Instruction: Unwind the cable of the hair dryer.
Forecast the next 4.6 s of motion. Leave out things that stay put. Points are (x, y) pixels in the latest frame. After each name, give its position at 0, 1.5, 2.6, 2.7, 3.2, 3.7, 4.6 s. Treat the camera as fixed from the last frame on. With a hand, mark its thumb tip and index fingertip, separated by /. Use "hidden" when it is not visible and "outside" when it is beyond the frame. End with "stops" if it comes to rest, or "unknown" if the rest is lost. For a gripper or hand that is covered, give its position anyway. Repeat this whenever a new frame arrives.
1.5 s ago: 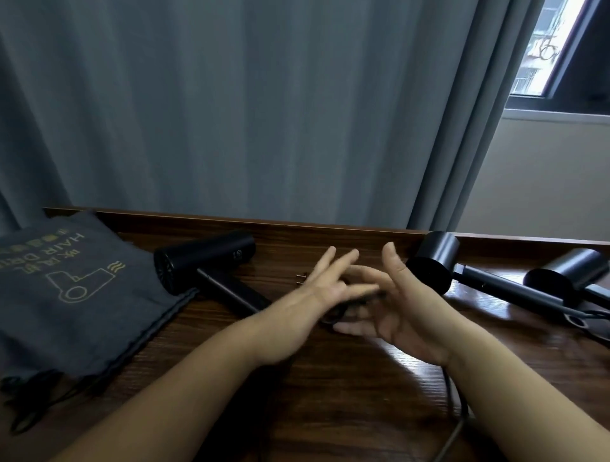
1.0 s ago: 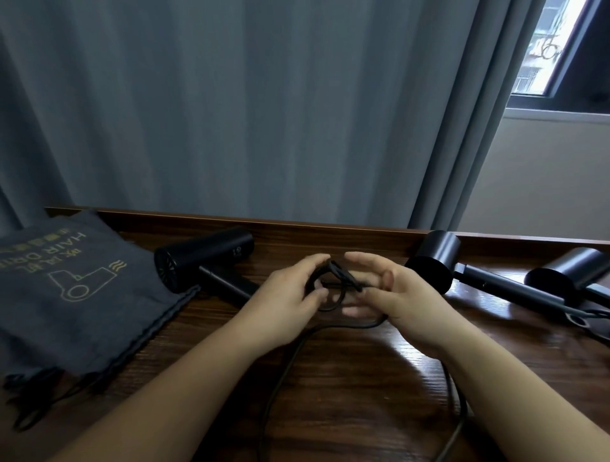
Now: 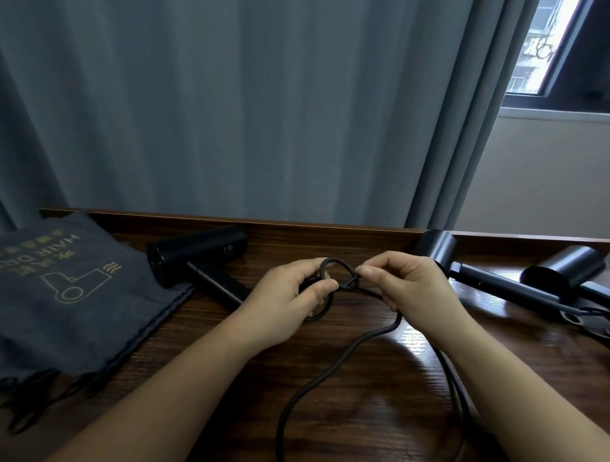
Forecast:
black power cord with plug: (340, 284) (333, 292) (328, 294) (328, 304) (341, 296) (330, 284) (332, 269)
left hand: (335, 279)/(342, 279) (334, 272)/(335, 242) (344, 306)/(340, 259) (338, 290)/(336, 251) (332, 283)/(333, 281) (250, 236)/(257, 220) (236, 222)/(236, 215)
right hand: (361, 268)/(358, 274) (343, 300)/(351, 287) (346, 296)/(341, 299) (341, 297)/(337, 309) (341, 292)/(344, 304) (350, 296)/(343, 304) (367, 283)/(352, 297)

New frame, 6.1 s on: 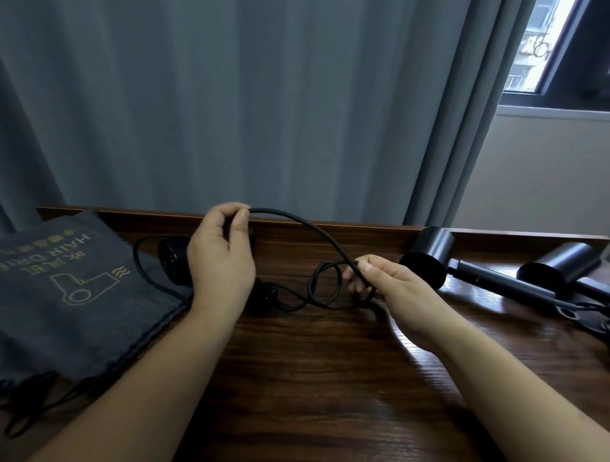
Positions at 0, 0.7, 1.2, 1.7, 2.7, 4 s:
black power cord with plug: (332, 257) (325, 276) (313, 289) (321, 282) (336, 292) (342, 315)
left hand: (240, 211)/(244, 205) (278, 221)/(300, 246) (257, 227)/(275, 227) (305, 242)/(282, 272) (329, 294)/(345, 284) (344, 301)/(368, 308)
right hand: (362, 260)/(346, 280) (357, 269)/(350, 278) (357, 272)/(340, 279) (349, 279)/(351, 277) (338, 296)/(358, 282) (354, 269)/(342, 276)

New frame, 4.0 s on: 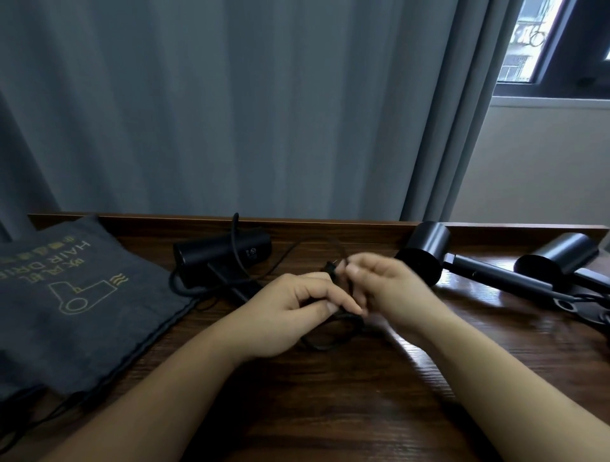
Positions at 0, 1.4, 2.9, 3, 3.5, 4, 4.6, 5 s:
black folding hair dryer: (222, 257) (235, 252) (230, 248) stops
black power cord with plug: (335, 314) (324, 322) (359, 290) (363, 291) (366, 290) (346, 274) (340, 279) (308, 272)
left hand: (336, 300)/(360, 307) (219, 235)/(198, 244) (336, 266)/(325, 230) (338, 255)/(319, 215) (322, 305)/(336, 291) (307, 280)/(311, 280) (307, 278)/(319, 284) (289, 260)/(270, 281)
right hand: (348, 267)/(335, 275) (364, 261)/(354, 283) (379, 240)/(379, 245) (389, 232)/(390, 239) (367, 247)/(363, 252) (414, 214)/(413, 208) (322, 293)/(311, 288) (340, 280)/(316, 273)

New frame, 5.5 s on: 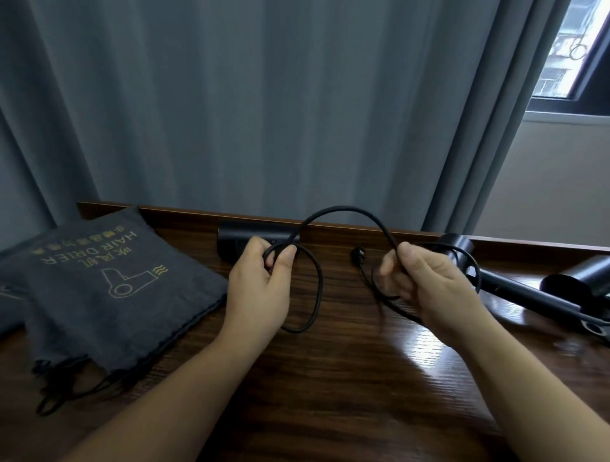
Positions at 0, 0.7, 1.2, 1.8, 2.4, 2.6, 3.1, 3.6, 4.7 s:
black power cord with plug: (334, 210) (337, 268) (423, 232) (340, 285) (337, 304) (342, 305) (344, 302) (346, 290) (345, 294)
left hand: (291, 245)/(279, 268) (309, 253)/(290, 278) (346, 298)/(348, 311) (280, 246)/(281, 261) (326, 274)/(323, 282) (340, 291)/(337, 298) (335, 275)/(355, 298) (333, 278)/(351, 278) (322, 286)/(349, 267)
right hand: (403, 244)/(376, 272) (377, 282)/(366, 274) (335, 314)/(353, 287) (365, 305)/(345, 296) (347, 301)/(357, 296) (347, 309)/(363, 292) (352, 305)/(352, 323) (353, 295)/(363, 290) (355, 301)/(382, 299)

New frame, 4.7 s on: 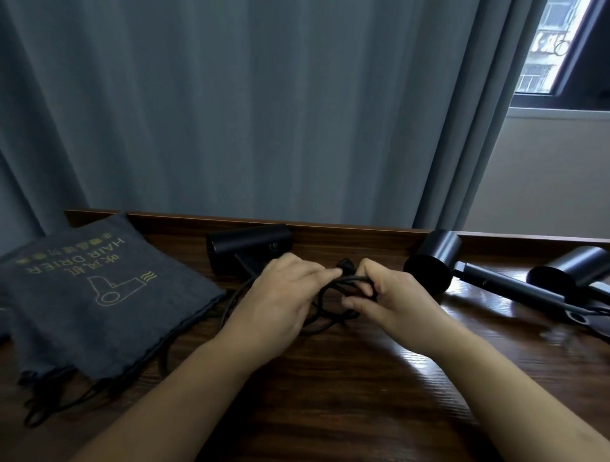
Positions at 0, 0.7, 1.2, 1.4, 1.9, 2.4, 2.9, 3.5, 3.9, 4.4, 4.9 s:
black power cord with plug: (334, 293) (317, 306) (313, 309) (315, 305) (352, 300) (363, 302) (360, 292) (299, 308) (335, 301) (333, 236) (306, 246)
left hand: (311, 287)/(337, 266) (208, 219)/(228, 228) (245, 233)/(257, 261) (257, 238)/(269, 253) (337, 330)/(350, 324) (352, 351)/(340, 373) (363, 341)/(363, 342) (248, 246)/(233, 219) (324, 296)/(318, 282) (337, 208)/(349, 239) (339, 165)/(349, 179)
right hand: (345, 300)/(370, 297) (359, 293)/(377, 312) (327, 333)/(317, 319) (345, 279)/(341, 290) (447, 230)/(445, 230) (389, 248)/(395, 234) (408, 235)/(393, 246) (340, 294)/(329, 291) (369, 271)/(369, 270) (379, 253)/(367, 254) (400, 239)/(395, 232)

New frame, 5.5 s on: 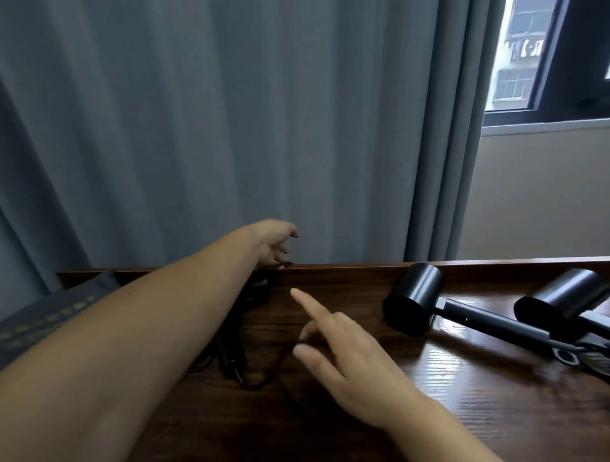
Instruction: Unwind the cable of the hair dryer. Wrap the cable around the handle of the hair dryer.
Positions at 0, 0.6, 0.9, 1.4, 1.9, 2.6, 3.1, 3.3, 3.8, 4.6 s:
black folding hair dryer: (250, 293) (202, 300) (204, 307) (193, 301) (232, 318) (214, 339) (222, 335) (236, 353) (218, 367) (173, 329)
black power cord with plug: (272, 371) (322, 355) (336, 349) (336, 349) (372, 273) (352, 271) (345, 269) (345, 269) (338, 270) (287, 323)
left hand: (296, 234)/(288, 237) (212, 289)/(205, 273) (228, 306)/(214, 299) (232, 290)/(218, 292) (264, 297)/(243, 291) (247, 309)/(251, 299) (250, 309)/(241, 290) (259, 314)/(270, 305) (244, 340)/(291, 344) (202, 284)/(255, 286)
right hand: (295, 347)/(295, 287) (321, 280)/(303, 278) (308, 258)/(315, 247) (287, 309)/(320, 266) (339, 275)/(347, 262) (359, 286)/(340, 262) (322, 287)/(325, 282) (289, 301)/(297, 297) (316, 307)/(323, 260) (282, 339)/(263, 319)

